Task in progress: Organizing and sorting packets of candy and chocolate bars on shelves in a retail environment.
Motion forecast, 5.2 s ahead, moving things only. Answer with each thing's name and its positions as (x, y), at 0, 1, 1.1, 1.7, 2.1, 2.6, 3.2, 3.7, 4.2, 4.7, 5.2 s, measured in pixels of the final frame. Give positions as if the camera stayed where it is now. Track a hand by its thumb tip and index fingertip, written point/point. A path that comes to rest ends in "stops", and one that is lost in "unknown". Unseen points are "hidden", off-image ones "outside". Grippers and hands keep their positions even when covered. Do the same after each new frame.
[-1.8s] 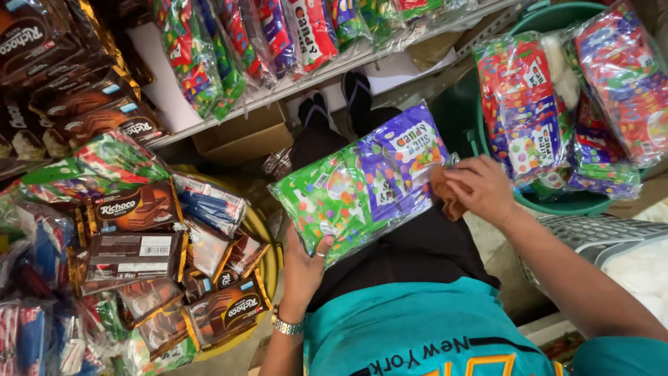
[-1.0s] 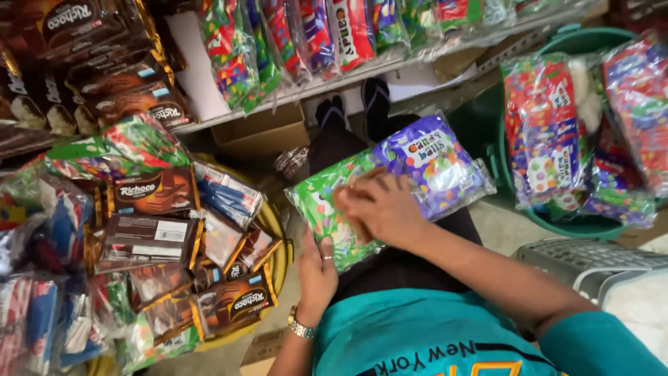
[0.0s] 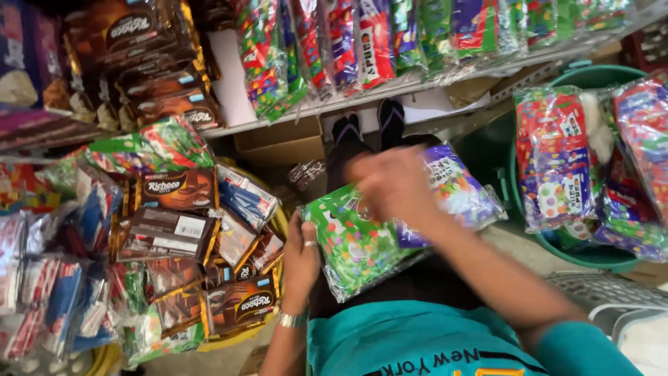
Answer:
green and purple candy balls pack: (399, 217) (398, 216) (398, 216) (404, 218) (412, 231) (414, 224) (402, 228) (413, 215) (401, 213) (411, 214) (408, 209)
brown wiping cloth: (360, 178) (514, 167) (528, 192) (499, 232) (553, 226) (374, 229) (463, 198) (391, 249) (456, 228) (490, 203) (435, 223)
left hand: (310, 224)/(296, 209) (299, 235)/(286, 218) (293, 241)/(264, 221) (343, 261)/(365, 253) (336, 212)/(339, 209) (346, 225)/(338, 207) (355, 217)/(341, 205) (363, 226)/(319, 192) (358, 215)/(326, 189) (362, 211)/(330, 178) (374, 213)/(362, 184)
right hand: (363, 191)/(367, 188) (518, 149)/(522, 139) (527, 181)/(531, 155) (505, 215)/(497, 199) (546, 203)/(539, 188) (367, 240)/(362, 212) (472, 197)/(465, 183) (382, 250)/(365, 228) (453, 242)/(437, 214) (503, 211)/(506, 185) (436, 256)/(420, 224)

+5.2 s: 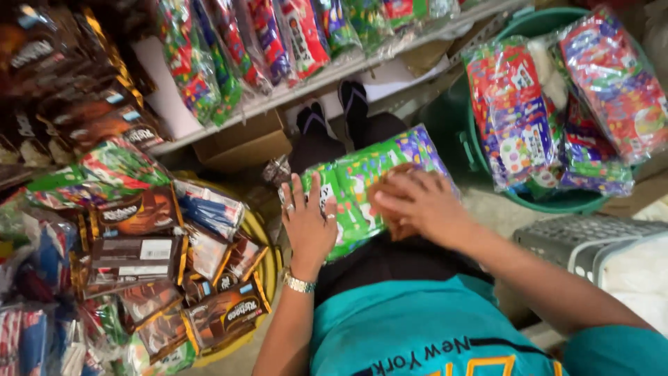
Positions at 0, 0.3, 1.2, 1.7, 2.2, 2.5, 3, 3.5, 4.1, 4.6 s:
green and purple candy balls pack: (365, 191) (363, 193) (362, 197) (366, 201) (351, 204) (344, 203) (346, 204) (370, 185) (363, 193) (366, 192)
brown wiping cloth: (395, 201) (442, 181) (372, 178) (442, 156) (295, 250) (294, 226) (340, 152) (390, 158) (369, 163) (311, 201)
left hand: (332, 202)/(315, 175) (333, 201)/(317, 174) (332, 206)/(310, 180) (329, 212)/(305, 183) (312, 273)/(306, 277) (308, 265)/(296, 280) (308, 269)/(296, 284) (287, 237)/(292, 239) (319, 244)/(312, 250) (310, 249)/(307, 260)
right hand: (403, 232)/(380, 204) (450, 197)/(435, 166) (373, 171)/(368, 160) (449, 139)/(451, 136) (307, 283)/(294, 278) (286, 230)/(279, 222) (328, 138)/(330, 128) (384, 151)/(387, 138) (365, 152)/(360, 143) (302, 196)/(293, 197)

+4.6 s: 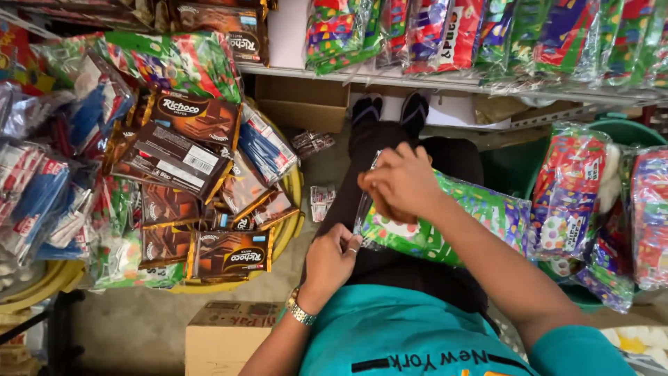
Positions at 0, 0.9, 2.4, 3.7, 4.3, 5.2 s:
green and purple candy balls pack: (444, 217) (442, 220) (449, 210) (443, 218) (438, 208) (379, 182)
brown wiping cloth: (384, 196) (388, 180) (486, 250) (516, 276) (497, 234) (392, 205)
left hand: (359, 238)/(350, 246) (348, 238)/(344, 239) (372, 194)/(366, 198) (375, 196)/(368, 202) (360, 206)/(354, 205) (313, 223)/(304, 224)
right hand: (379, 187)/(370, 184) (384, 164)/(381, 157) (492, 272)/(472, 264) (514, 304)/(500, 292) (498, 229)/(496, 219) (397, 220)/(386, 199)

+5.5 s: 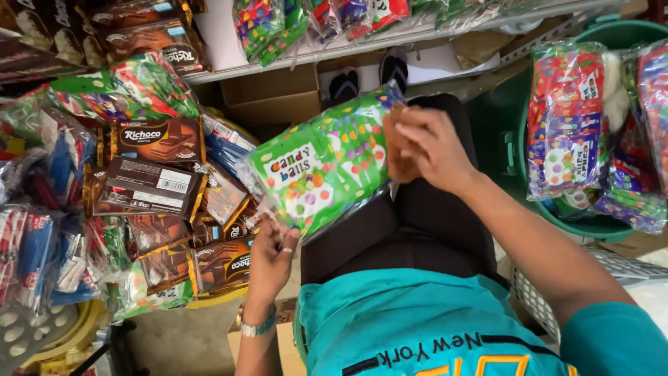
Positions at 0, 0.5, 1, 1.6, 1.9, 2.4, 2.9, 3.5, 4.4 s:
green and purple candy balls pack: (329, 162) (340, 178) (334, 189) (352, 177) (341, 168) (340, 178) (332, 174) (385, 137) (334, 191)
brown wiping cloth: (399, 144) (315, 167) (392, 132) (426, 108) (368, 154) (412, 93) (392, 146) (432, 272) (362, 157)
left hand: (296, 232)/(287, 237) (285, 258)/(277, 262) (289, 254)/(280, 259) (383, 198)/(364, 145) (358, 182)/(333, 132) (366, 182)/(330, 134) (370, 178)/(336, 132) (362, 262)/(345, 135) (298, 211)/(290, 196)
right hand: (402, 160)/(394, 137) (325, 208)/(300, 191) (378, 134)/(385, 101) (427, 90)/(427, 82) (365, 194)/(359, 169) (409, 113)/(410, 91) (384, 143)/(407, 116) (437, 282)/(418, 269) (358, 143)/(356, 132)

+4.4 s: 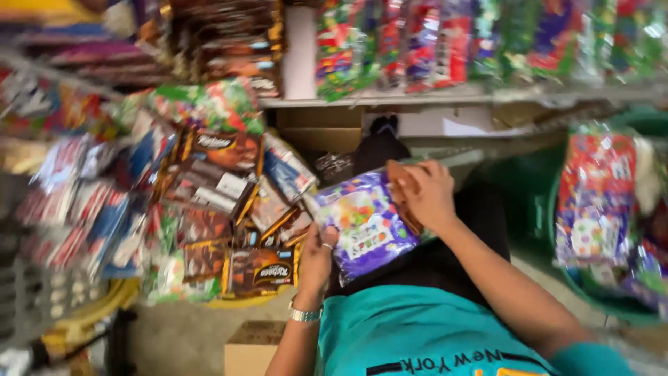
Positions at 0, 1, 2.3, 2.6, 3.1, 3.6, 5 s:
green and purple candy balls pack: (371, 221) (376, 205) (373, 232) (387, 159) outside (327, 70) (324, 77)
brown wiping cloth: (403, 196) (350, 232) (456, 212) (454, 128) hidden hidden (409, 47)
left hand: (333, 232)/(327, 217) (340, 256)/(318, 210) (343, 240)/(334, 216) (336, 229)/(313, 196) (351, 90)/(329, 12) (342, 16)/(336, 1) (330, 45)/(319, 23)
right hand: (402, 184)/(402, 174) (352, 242)/(348, 227) (443, 205)/(433, 177) (455, 124)/(439, 88) outside outside outside

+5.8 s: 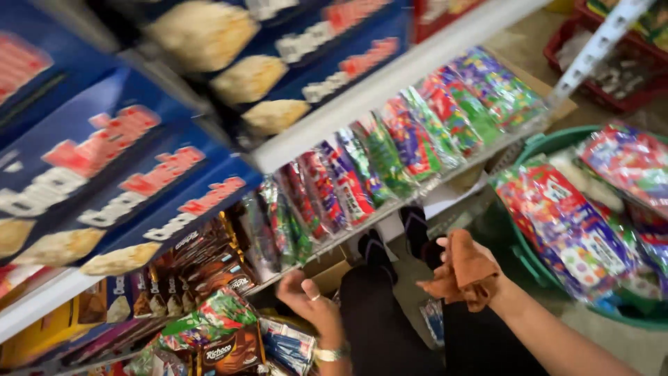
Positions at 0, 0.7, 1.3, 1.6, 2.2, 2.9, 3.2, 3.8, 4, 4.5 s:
brown wiping cloth: (462, 272) (453, 268) (511, 276) (630, 313) (608, 310) outside outside (595, 294) (530, 305) (499, 296)
red and purple candy balls pack: (562, 228) (562, 228) (562, 228) (562, 228) (562, 228) (517, 308) (542, 343) (533, 337) (530, 329) (523, 324)
left hand: (307, 281)/(293, 274) (384, 265)/(385, 256) (467, 287)/(465, 279) (423, 279)/(431, 282) (432, 280)/(441, 281) (439, 297)/(445, 286) (457, 311)/(458, 293) (460, 326)/(464, 313) (468, 336)/(468, 316) (443, 313)/(448, 303)
right hand: (466, 237)/(443, 238) (478, 249)/(449, 250) (521, 263)/(519, 253) (661, 301)/(659, 294) (619, 290)/(598, 287) outside outside (586, 284)/(589, 255) (533, 302)/(525, 274) (499, 303)/(495, 286)

